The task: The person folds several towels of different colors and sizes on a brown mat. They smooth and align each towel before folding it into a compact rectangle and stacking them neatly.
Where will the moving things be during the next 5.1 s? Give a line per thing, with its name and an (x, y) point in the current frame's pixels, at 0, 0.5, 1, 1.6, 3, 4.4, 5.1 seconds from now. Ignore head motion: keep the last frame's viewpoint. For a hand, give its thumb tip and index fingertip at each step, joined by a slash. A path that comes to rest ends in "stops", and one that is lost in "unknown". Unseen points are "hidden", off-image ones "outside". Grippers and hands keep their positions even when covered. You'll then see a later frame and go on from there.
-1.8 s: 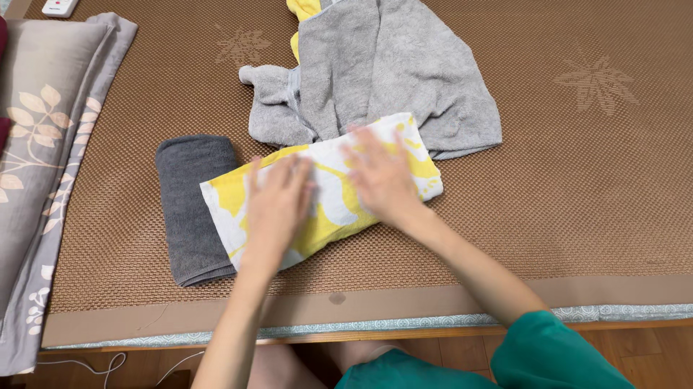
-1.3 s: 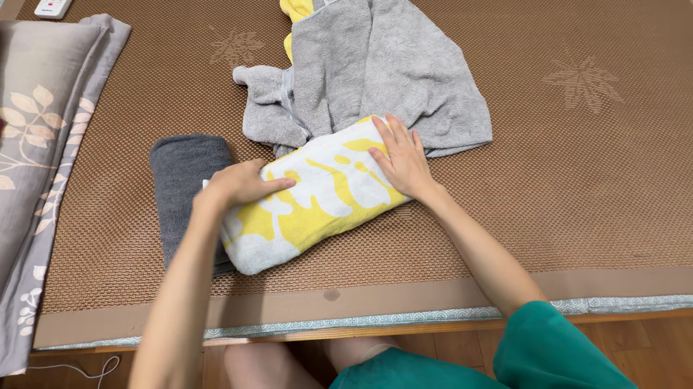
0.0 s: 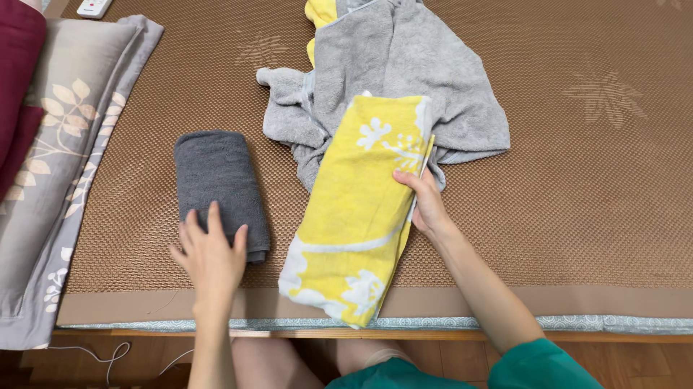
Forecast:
yellow and white patterned towel: (357, 211) (276, 229) (271, 230) (265, 232) (264, 249) (286, 312) (218, 277)
dark gray folded towel: (221, 192) (187, 216) (177, 215) (177, 215) (179, 226) (253, 225) (175, 208)
left hand: (245, 225)/(211, 202) (188, 244)/(179, 238) (290, 256)/(273, 225) (320, 293)/(310, 255) (171, 246)/(165, 246) (229, 237)/(221, 224) (150, 215)/(117, 173)
right hand: (396, 174)/(395, 151) (302, 181)/(293, 169) (246, 133)/(248, 108) (250, 128)/(252, 130) (281, 270)/(285, 227) (279, 236)/(283, 205) (217, 223)/(224, 186)

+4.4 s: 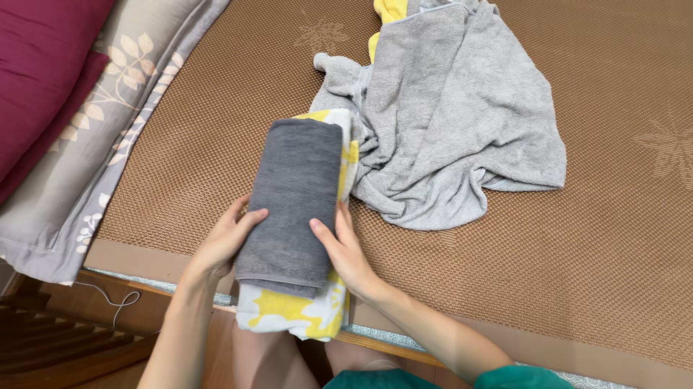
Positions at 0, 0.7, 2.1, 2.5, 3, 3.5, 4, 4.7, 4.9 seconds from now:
yellow and white patterned towel: (309, 297) (249, 248) (272, 242) stops
dark gray folded towel: (292, 205) (223, 173) (236, 174) stops
large light gray towel: (449, 113) (449, 113) (448, 170) (459, 166) (475, 195) (442, 155) (446, 183) (436, 182) (423, 178)
small plain yellow towel: (388, 13) (388, 13) (388, 13) (388, 13) (388, 13) (388, 13) (388, 13) (367, 73) (328, 11)
left hand: (264, 211)/(257, 196) (196, 175)/(174, 129) (379, 236)/(364, 201) (391, 261)/(413, 237) (423, 333)/(439, 331) (299, 194)/(310, 191) (343, 251)/(353, 247) (355, 261)/(362, 245) (356, 260)/(362, 244)
right hand: (314, 221)/(323, 190) (256, 195)/(268, 160) (400, 276)/(384, 261) (455, 210)/(442, 204) (454, 162)/(468, 144) (554, 115)/(542, 97) (448, 123)/(445, 104) (354, 8)/(346, 8) outside

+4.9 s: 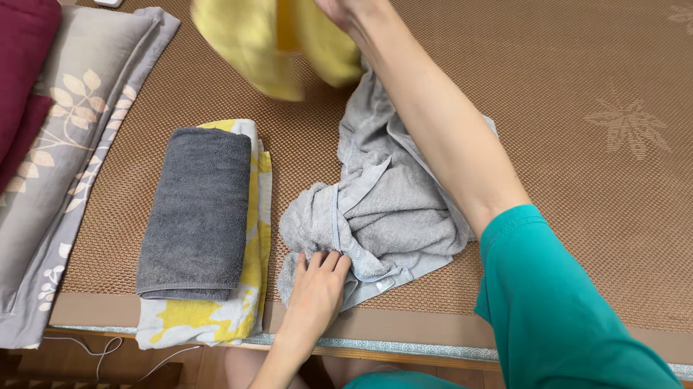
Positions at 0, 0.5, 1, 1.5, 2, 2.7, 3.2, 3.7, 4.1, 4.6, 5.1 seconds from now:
large light gray towel: (390, 194) (401, 185) (399, 170) (424, 160) (395, 172) (405, 182) (403, 193) (384, 190) (387, 193) (383, 187) (379, 168)
small plain yellow towel: (276, 38) (268, 74) stops
left hand: (340, 278)/(344, 261) (355, 275)/(345, 250) (353, 231)/(361, 210) (306, 198)/(304, 162) (325, 210)/(290, 182) (266, 209)/(261, 200) (279, 200)/(279, 194) (179, 212)/(173, 211) (229, 188)/(166, 152) (336, 222)/(343, 204) (300, 206)/(299, 199)
right hand: outside (346, 110)/(349, 91) (421, 115)/(421, 106) (591, 191)/(568, 178) (440, 155)/(439, 152) (550, 225)/(533, 230) (398, 161)/(396, 132) (555, 181)/(544, 158) (548, 180)/(558, 160) (378, 253)/(383, 216) (402, 202)/(402, 170)

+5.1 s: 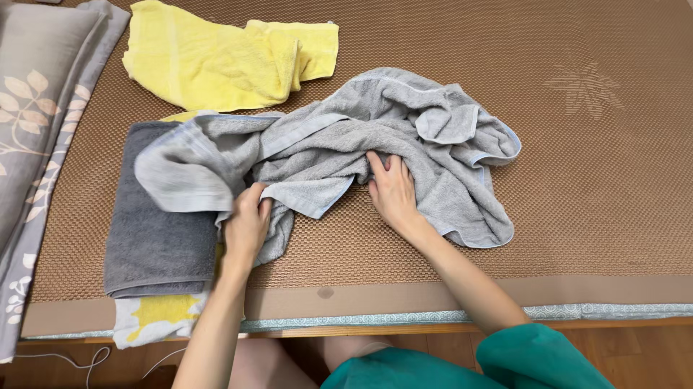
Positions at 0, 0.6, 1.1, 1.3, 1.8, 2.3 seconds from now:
large light gray towel: (346, 151) (345, 152) (341, 157) (329, 162) (321, 190) (322, 202)
left hand: (269, 193)/(268, 187) (269, 195)/(269, 176) (239, 174)/(245, 158) (30, 135)/(16, 113) (97, 116)/(96, 103) (197, 156)/(174, 160)
right hand: (372, 184)/(370, 153) (376, 179)/(374, 166) (403, 171)/(400, 153) (399, 212)/(391, 196) (343, 297)/(327, 275) (438, 188)/(431, 168)

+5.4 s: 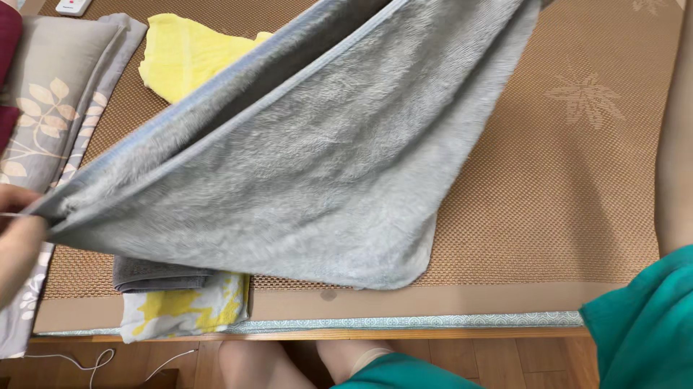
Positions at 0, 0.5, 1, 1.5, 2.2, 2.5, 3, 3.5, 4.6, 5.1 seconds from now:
large light gray towel: (325, 162) (325, 173) (333, 83) (310, 67) (336, 202) (339, 198) (369, 220) (374, 218) (366, 215) (363, 212)
left hand: (61, 222)/(76, 215) (56, 168)/(84, 168) outside (90, 134)/(118, 140) (225, 352)/(238, 337) (177, 105)/(163, 120) (338, 200)/(336, 195) (372, 185)/(361, 148) (315, 248)/(325, 208) (287, 302)/(296, 291)

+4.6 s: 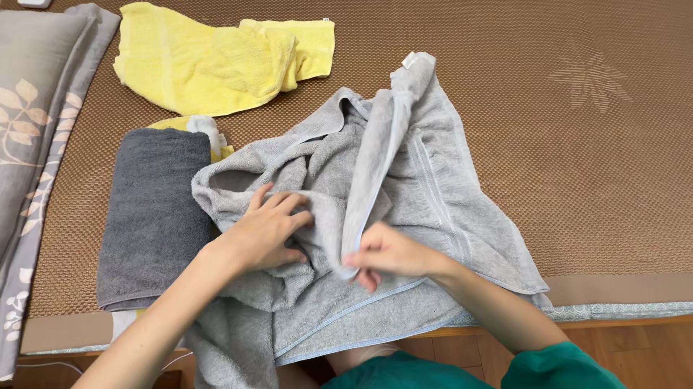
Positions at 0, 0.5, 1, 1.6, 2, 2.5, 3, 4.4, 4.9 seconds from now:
large light gray towel: (357, 221) (355, 218) (359, 222) (360, 229) (359, 223) (367, 228) (354, 231) (322, 167) (326, 168)
left hand: (306, 258)/(314, 215) (277, 320)/(287, 307) (307, 169)/(302, 167) (361, 122)/(360, 108) (350, 84)/(352, 80) (404, 78)/(407, 86) (415, 105)/(417, 102) (70, 47)/(69, 28) (221, 118)/(239, 97)
right hand: (344, 262)/(353, 283) (417, 90)/(389, 77) (419, 120)/(428, 120) (460, 197)/(463, 176) (495, 208)/(488, 186) (467, 169)/(449, 160) (433, 100)/(432, 87) outside (431, 89)/(437, 53)

